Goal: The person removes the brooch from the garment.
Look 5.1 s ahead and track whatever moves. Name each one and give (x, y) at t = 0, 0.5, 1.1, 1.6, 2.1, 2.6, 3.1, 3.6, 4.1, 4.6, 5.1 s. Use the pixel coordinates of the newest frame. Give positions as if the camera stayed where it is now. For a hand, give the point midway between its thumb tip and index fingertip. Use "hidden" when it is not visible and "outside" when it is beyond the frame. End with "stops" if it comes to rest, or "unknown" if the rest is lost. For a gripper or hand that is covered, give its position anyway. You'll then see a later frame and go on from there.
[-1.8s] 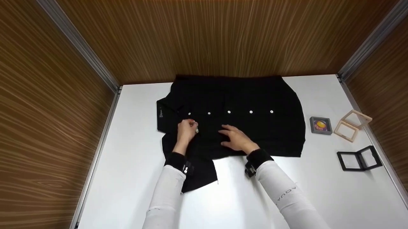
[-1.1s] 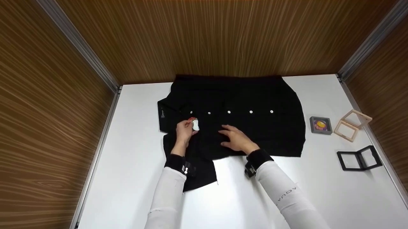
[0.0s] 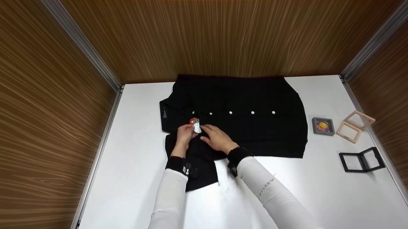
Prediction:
green round brooch with white back: (197, 128) (197, 129) (197, 129) (197, 129) (197, 129) (198, 128) (198, 128) (197, 131) (189, 128) (183, 126) (186, 128)
left hand: (199, 125) (199, 126) (199, 126) (199, 127) (199, 125) (200, 124) (199, 124) (197, 126) (189, 124) (183, 123) (186, 123)

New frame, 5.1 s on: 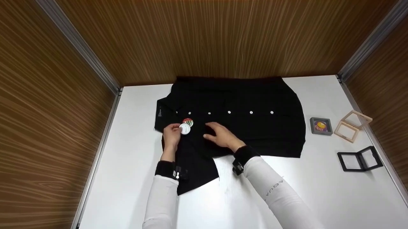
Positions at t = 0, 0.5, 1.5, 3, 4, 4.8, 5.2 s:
green round brooch with white back: (185, 129) (193, 124) (203, 124) (206, 125) (208, 126) (211, 128) (211, 127)
left hand: (185, 125) (193, 120) (203, 120) (206, 121) (207, 122) (210, 125) (211, 124)
right hand: (208, 128) (207, 124) (210, 123) (211, 124) (213, 124) (216, 126) (220, 123)

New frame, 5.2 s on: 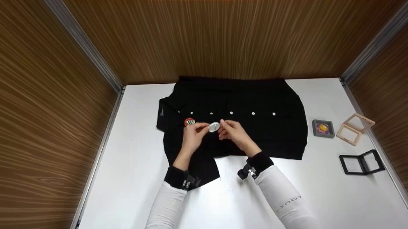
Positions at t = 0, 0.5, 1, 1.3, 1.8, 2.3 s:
green round brooch with white back: (214, 127) (218, 127) (219, 128) (224, 129) (255, 123) (285, 120)
left hand: (214, 124) (217, 124) (219, 127) (221, 131) (215, 134) (208, 139)
right hand: (222, 123) (223, 125) (226, 126) (232, 127) (262, 122) (293, 120)

